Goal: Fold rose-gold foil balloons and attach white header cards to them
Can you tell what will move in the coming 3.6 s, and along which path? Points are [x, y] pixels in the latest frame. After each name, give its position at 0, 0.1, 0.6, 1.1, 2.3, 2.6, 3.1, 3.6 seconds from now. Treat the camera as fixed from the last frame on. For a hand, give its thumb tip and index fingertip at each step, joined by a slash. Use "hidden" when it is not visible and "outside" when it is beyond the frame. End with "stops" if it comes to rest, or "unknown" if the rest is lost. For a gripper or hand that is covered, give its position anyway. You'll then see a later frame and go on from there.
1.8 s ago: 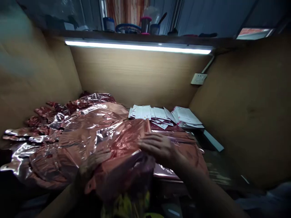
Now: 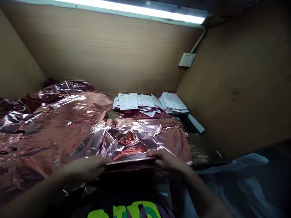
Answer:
rose-gold foil balloon: [130, 145] [131, 144] [130, 147] [128, 149] [126, 153] [125, 144] [132, 170] [132, 149]
left hand: [107, 166]/[115, 163] [106, 162]/[112, 163] [114, 170]/[128, 156] unknown
right hand: [152, 160]/[146, 159] [154, 154]/[152, 156] [150, 150]/[150, 146] [146, 136]/[149, 140] [133, 147]/[132, 141] [134, 135]/[136, 134] [140, 162]/[135, 158] [136, 156]/[140, 163]

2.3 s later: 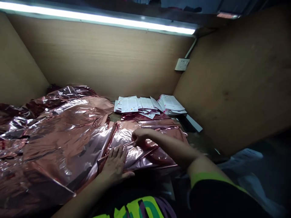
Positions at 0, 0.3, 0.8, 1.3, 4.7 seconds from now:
rose-gold foil balloon: [130, 154] [128, 145] [136, 170] [135, 150] [181, 126]
white printed header card sleeve: [172, 103] [172, 103] [172, 103] [172, 103] [184, 106]
left hand: [133, 173]/[127, 148] [131, 165]/[132, 145] [130, 167]/[136, 164] [127, 155]/[127, 163] [169, 115]/[166, 106]
right hand: [136, 148]/[135, 143] [137, 137]/[139, 136] [143, 162]/[138, 158] [140, 157]/[143, 163] [186, 126]/[179, 122]

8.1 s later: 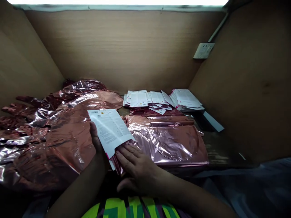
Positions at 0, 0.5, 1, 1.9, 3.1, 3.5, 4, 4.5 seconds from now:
white printed header card sleeve: [110, 131] [125, 136] [139, 143] [138, 149] [140, 147] stops
left hand: [92, 124]/[112, 117] [105, 125]/[124, 121] unknown
right hand: [118, 193]/[116, 156] [110, 187]/[116, 149] [132, 176]/[137, 158] [144, 158]/[144, 159] [144, 154]/[141, 148] [147, 158]/[146, 149] [144, 158]/[144, 147] [168, 184]/[173, 186]

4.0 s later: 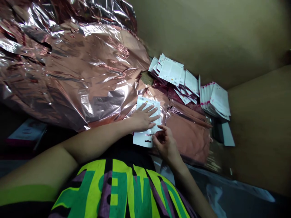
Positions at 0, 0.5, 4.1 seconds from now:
white printed header card sleeve: [147, 122] [148, 122] [200, 78]
rose-gold foil balloon: [82, 76] [82, 76] [140, 120]
left hand: [156, 124]/[160, 116] [156, 139]/[158, 126] [114, 135]/[130, 126]
right hand: [154, 135]/[158, 125] [165, 163]/[170, 168] [222, 139]/[230, 151]

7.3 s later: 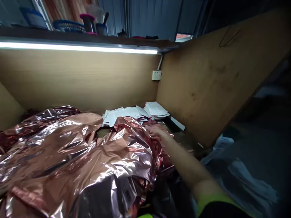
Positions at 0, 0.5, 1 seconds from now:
rose-gold foil balloon: hidden [103, 169] [92, 153]

